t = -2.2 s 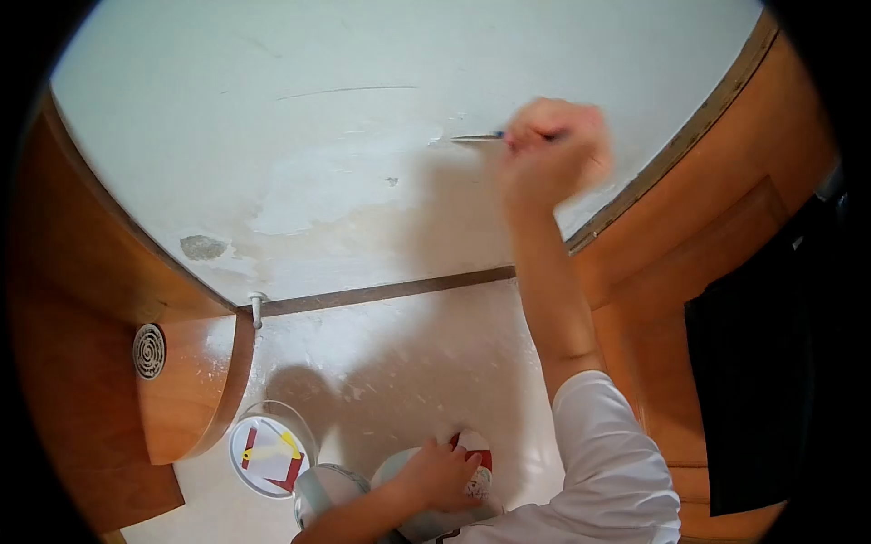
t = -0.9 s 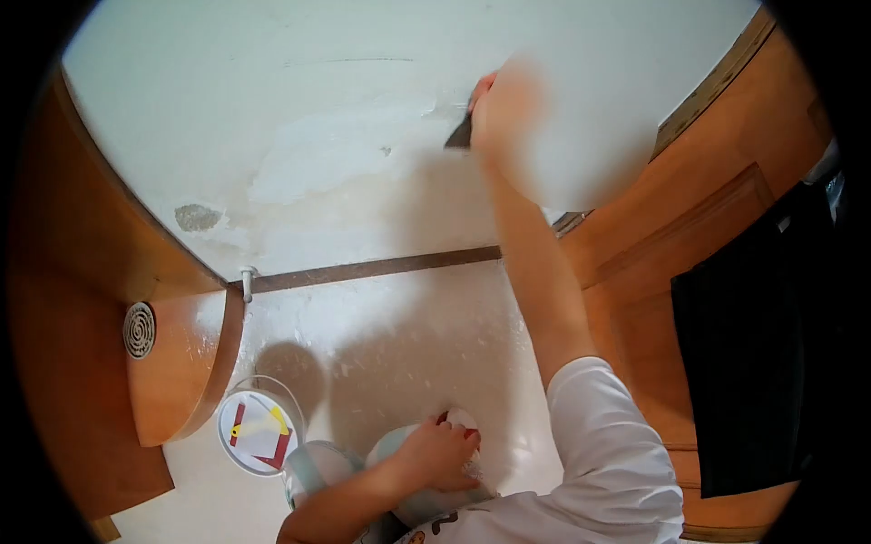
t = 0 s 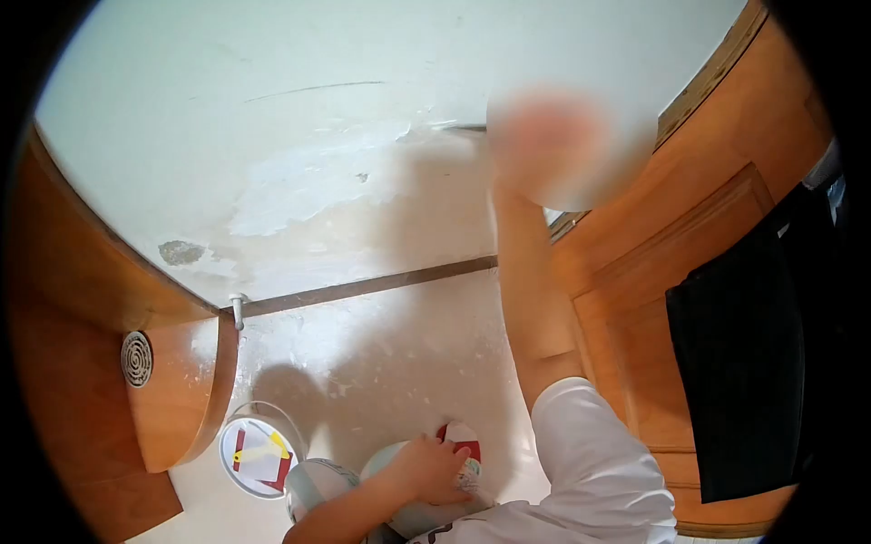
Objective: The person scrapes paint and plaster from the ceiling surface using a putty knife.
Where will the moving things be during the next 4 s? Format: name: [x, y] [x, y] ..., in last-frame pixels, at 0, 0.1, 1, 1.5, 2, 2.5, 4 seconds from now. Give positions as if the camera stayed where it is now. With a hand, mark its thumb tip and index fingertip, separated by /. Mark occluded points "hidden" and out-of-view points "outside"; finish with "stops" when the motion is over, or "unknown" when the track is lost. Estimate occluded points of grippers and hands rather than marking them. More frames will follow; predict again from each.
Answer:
putty knife with blue handle: [480, 128] [483, 114] [506, 126] [476, 127] [429, 126] [420, 117] [389, 147]
right hand: [563, 100]/[533, 124] [573, 81]/[541, 99] [572, 111]/[555, 124] [520, 101]/[499, 118] [475, 75]/[468, 104] [507, 72]/[476, 118] [452, 93]/[438, 135]

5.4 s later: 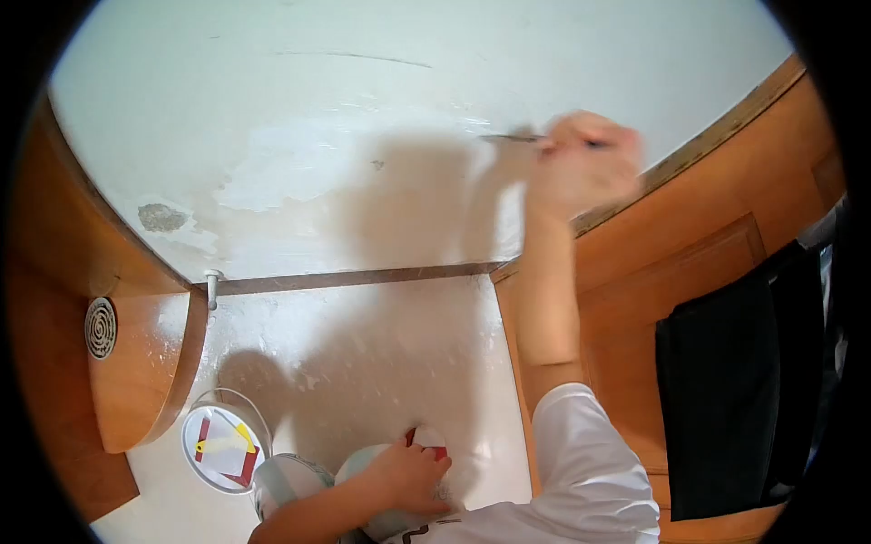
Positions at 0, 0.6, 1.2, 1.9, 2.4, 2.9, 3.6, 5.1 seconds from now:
putty knife with blue handle: [532, 139] [566, 123] [519, 134] [434, 354] [423, 333] [377, 311] [341, 303] [339, 320]
left hand: [445, 508]/[438, 463] [451, 507]/[443, 462] [449, 510]/[444, 461] [434, 512]/[430, 488] [440, 496]/[444, 476] [450, 507]/[438, 472] [441, 481]/[438, 471] [450, 507]/[439, 470]
right hand: [611, 114]/[565, 130] [644, 102]/[610, 110] [598, 92]/[562, 114] [448, 329]/[442, 330] [443, 325]/[443, 324] [396, 305]/[397, 305] [354, 292]/[357, 292] [346, 331]/[345, 323]

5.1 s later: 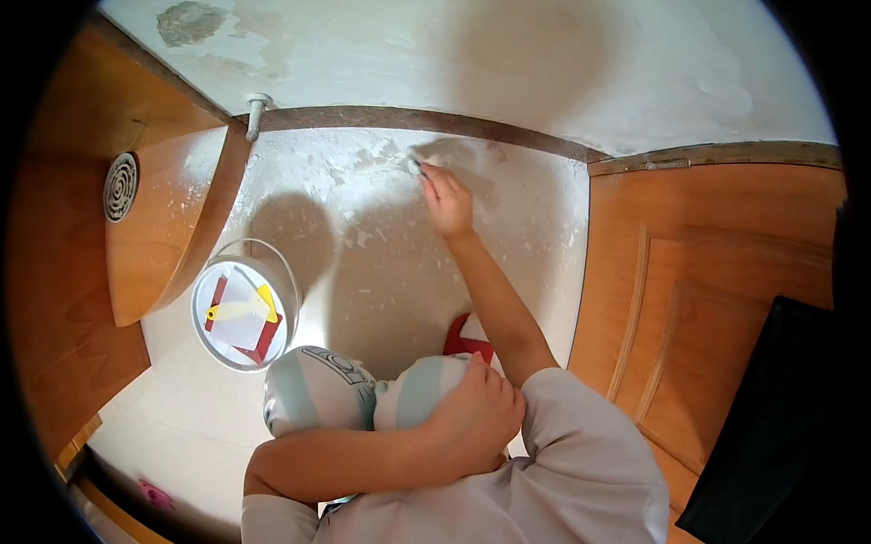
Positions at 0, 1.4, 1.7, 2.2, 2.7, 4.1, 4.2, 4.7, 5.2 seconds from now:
putty knife with blue handle: [415, 166] [421, 112] [451, 159] [473, 203] [452, 108] [399, 111] [386, 117] [368, 117] [333, 113]
left hand: [503, 444]/[504, 392] [494, 427]/[498, 404] [492, 428]/[498, 404] [492, 447]/[500, 401] [482, 442]/[494, 415] [473, 430]/[488, 403] [477, 436]/[491, 409] [464, 431]/[486, 406] [467, 427]/[485, 400]
right hand: [422, 181]/[424, 171] [446, 75]/[439, 105] [471, 141]/[466, 147] [487, 208]/[490, 202] [463, 114]/[481, 116] [420, 113]/[425, 117] [411, 125]/[415, 130] [389, 129]/[395, 134] [350, 121]/[356, 120]

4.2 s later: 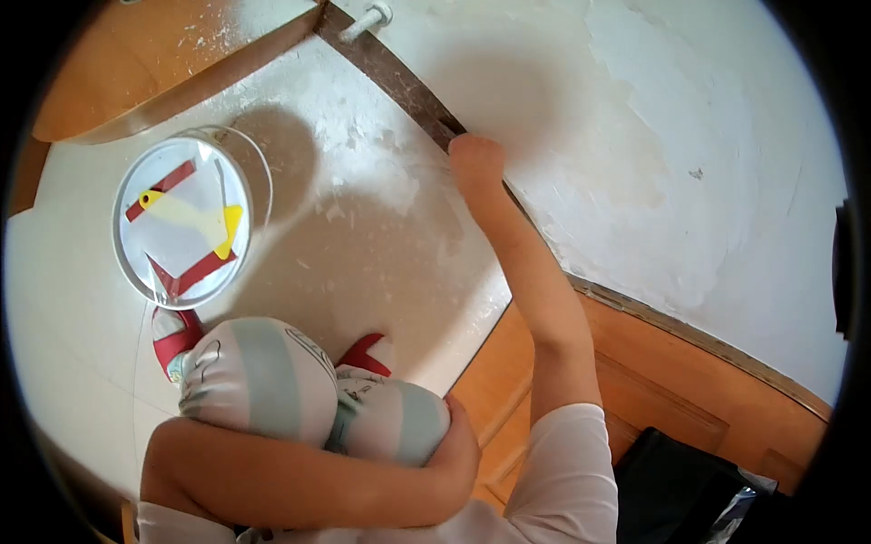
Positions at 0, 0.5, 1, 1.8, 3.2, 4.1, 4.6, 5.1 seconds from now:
putty knife with blue handle: [455, 129] [443, 117] [428, 90] [431, 74] [422, 61] [402, 44] [373, 34] [475, 60]
right hand: [468, 154]/[468, 160] [453, 143]/[452, 150] [437, 110]/[439, 114] [445, 88]/[447, 93] [430, 77]/[435, 86] [419, 71]/[416, 77] [365, 52]/[362, 59] [481, 95]/[483, 96]

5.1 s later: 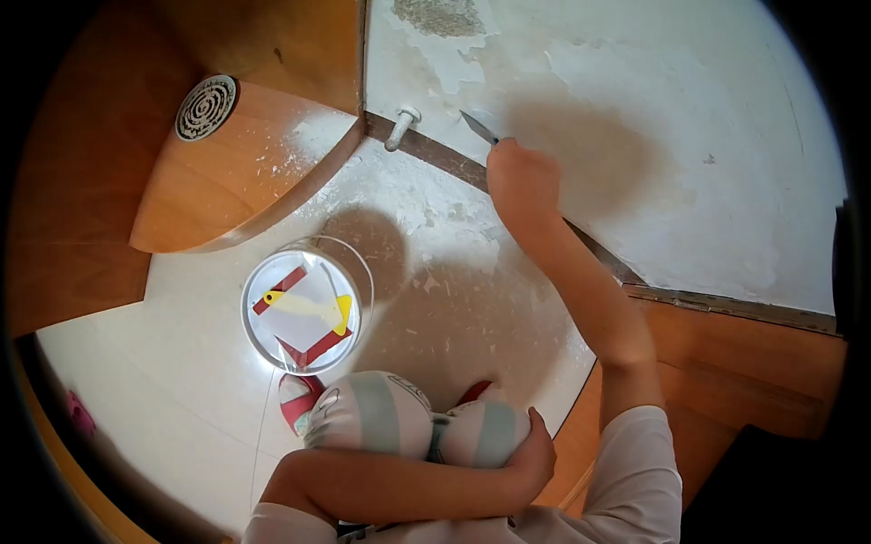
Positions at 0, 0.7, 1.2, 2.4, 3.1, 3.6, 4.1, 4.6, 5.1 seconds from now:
putty knife with blue handle: [491, 137] [500, 141] [535, 147] [447, 108] [472, 100] [469, 95] [390, 102] [460, 81] [471, 68]
right hand: [506, 165]/[508, 166] [514, 162]/[517, 169] [534, 160]/[548, 178] [471, 121]/[474, 124] [480, 111]/[494, 125] [477, 105]/[499, 116] [417, 108]/[418, 111] [464, 94]/[481, 108] [490, 83]/[503, 97]

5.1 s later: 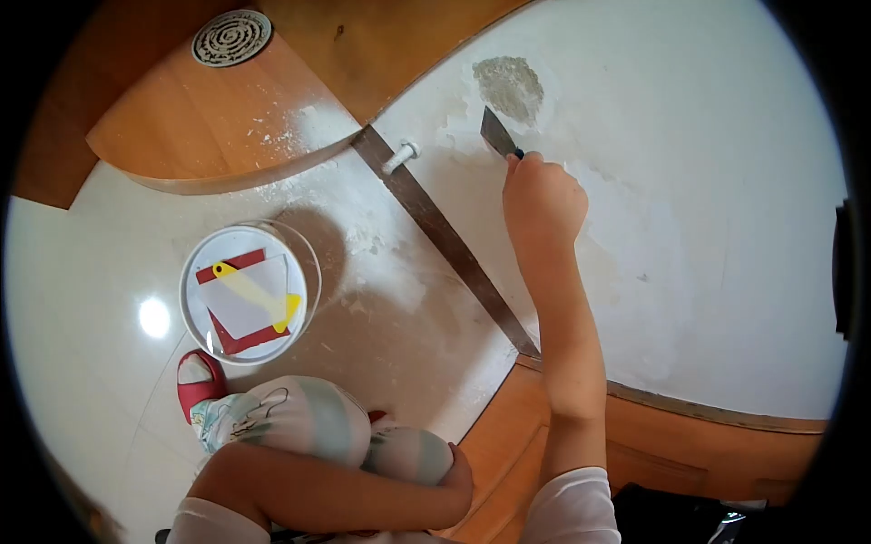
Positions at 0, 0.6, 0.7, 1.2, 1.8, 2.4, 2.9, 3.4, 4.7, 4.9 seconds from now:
putty knife with blue handle: [513, 151] [407, 122] [413, 122] [428, 127] [599, 238] [618, 366] [611, 388] [565, 346] [505, 361] [548, 359]
left hand: [415, 498]/[435, 481] [424, 506]/[438, 485] [424, 512]/[441, 489] [420, 504]/[439, 485] [423, 511]/[440, 487] [432, 520]/[450, 483] [453, 524]/[470, 487] [456, 518]/[469, 480] [479, 422]/[492, 397] [464, 444]/[477, 422]
right hand: [521, 170]/[524, 184] [420, 138]/[419, 142] [423, 144]/[423, 148] [445, 141]/[443, 145] [613, 254]/[620, 253] [636, 370]/[640, 364] [628, 398]/[618, 403] [578, 344]/[570, 349] [502, 371]/[504, 375] [547, 363]/[547, 369]

